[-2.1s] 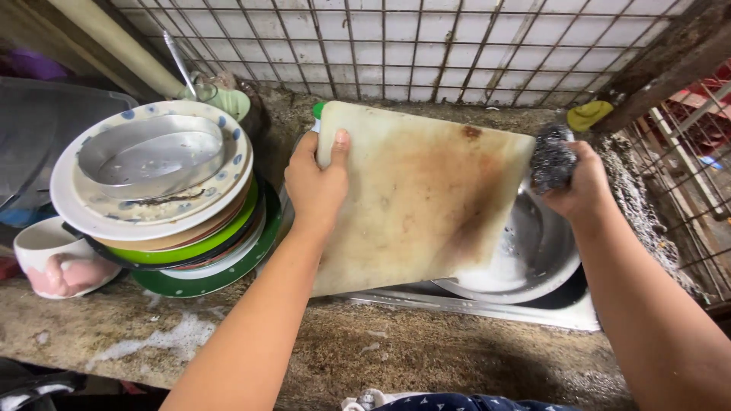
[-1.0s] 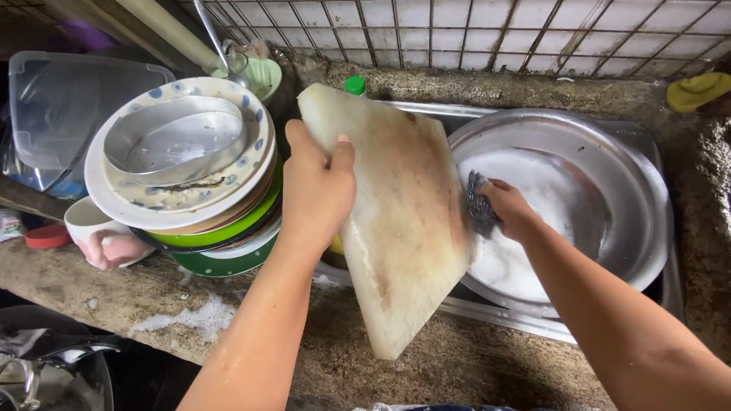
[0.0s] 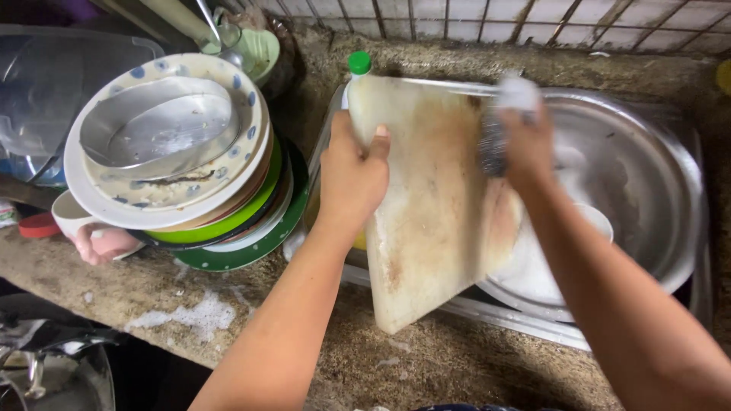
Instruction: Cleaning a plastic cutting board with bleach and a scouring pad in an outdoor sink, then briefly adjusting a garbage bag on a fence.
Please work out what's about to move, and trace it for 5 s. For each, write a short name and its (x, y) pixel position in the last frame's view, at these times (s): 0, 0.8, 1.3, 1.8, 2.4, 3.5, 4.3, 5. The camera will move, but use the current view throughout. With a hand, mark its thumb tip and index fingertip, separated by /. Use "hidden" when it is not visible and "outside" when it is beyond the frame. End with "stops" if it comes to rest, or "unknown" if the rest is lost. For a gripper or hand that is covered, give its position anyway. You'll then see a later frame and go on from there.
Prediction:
stained white plastic cutting board: (432, 196) (448, 225) (451, 223) (448, 225) (445, 221) (441, 223) (420, 217) (431, 215)
steel wool scouring pad: (498, 137) (471, 162) (425, 158) (430, 169) (442, 185) (450, 189) (470, 202) (489, 216)
left hand: (385, 131)/(364, 128) (388, 162)/(376, 156) (387, 163)/(378, 159) (383, 164)/(376, 160) (382, 161)/(376, 159) (393, 189)/(386, 177) (371, 173)/(358, 162) (383, 170)/(370, 163)
right hand: (504, 113)/(522, 93) (459, 152)/(461, 137) (419, 163)/(411, 147) (422, 178)/(427, 161) (440, 196)/(455, 178) (453, 201)/(466, 179) (567, 243)/(574, 216) (481, 224)/(490, 202)

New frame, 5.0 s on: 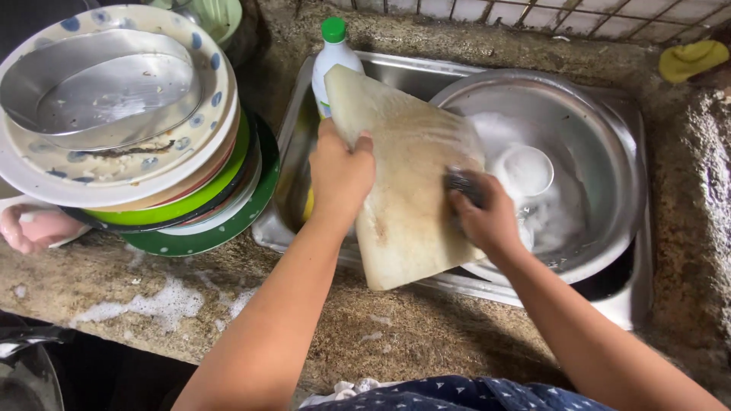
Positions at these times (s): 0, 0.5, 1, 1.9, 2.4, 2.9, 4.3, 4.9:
stained white plastic cutting board: (411, 183) (427, 189) (424, 190) (423, 182) (421, 174) (425, 178) (419, 186) (417, 190)
steel wool scouring pad: (463, 187) (518, 198) (483, 194) (460, 208) (474, 194) (489, 167) (387, 130) (374, 110)
left hand: (365, 134)/(349, 128) (369, 151)/(360, 142) (365, 152)/(359, 144) (366, 139)/(361, 130) (367, 140)/(363, 121) (348, 143)/(365, 143) (379, 185)/(351, 139) (377, 189)/(351, 142)
right hand: (454, 195)/(462, 174) (512, 205)/(512, 187) (487, 203)/(482, 190) (453, 213)/(473, 199) (472, 195)/(491, 194) (487, 169)/(491, 160) (387, 145)/(383, 119) (375, 121)/(372, 98)

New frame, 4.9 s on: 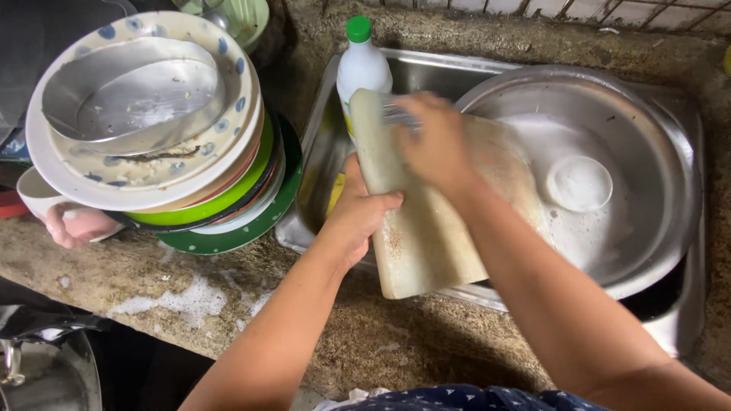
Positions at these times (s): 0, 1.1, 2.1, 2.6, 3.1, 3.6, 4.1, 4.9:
stained white plastic cutting board: (443, 200) (454, 197) (414, 230) (430, 226) (428, 223) (415, 225) (423, 230) (425, 227)
steel wool scouring pad: (399, 116) (509, 130) (472, 201) (400, 244) (385, 238) (477, 217) (539, 204) (451, 191)
left hand: (400, 199)/(374, 149) (402, 200)/(375, 155) (334, 233)/(317, 201) (340, 221)/(326, 226) (338, 220)/(324, 226) (335, 220)/(316, 223) (342, 225)/(326, 226) (345, 222)/(328, 228)
right hand: (399, 128)/(396, 104) (505, 133)/(502, 132) (480, 214)/(474, 186) (409, 262)/(396, 233) (395, 259)/(386, 228) (484, 230)/(490, 212) (527, 209)/(539, 194) (452, 202)/(459, 180)

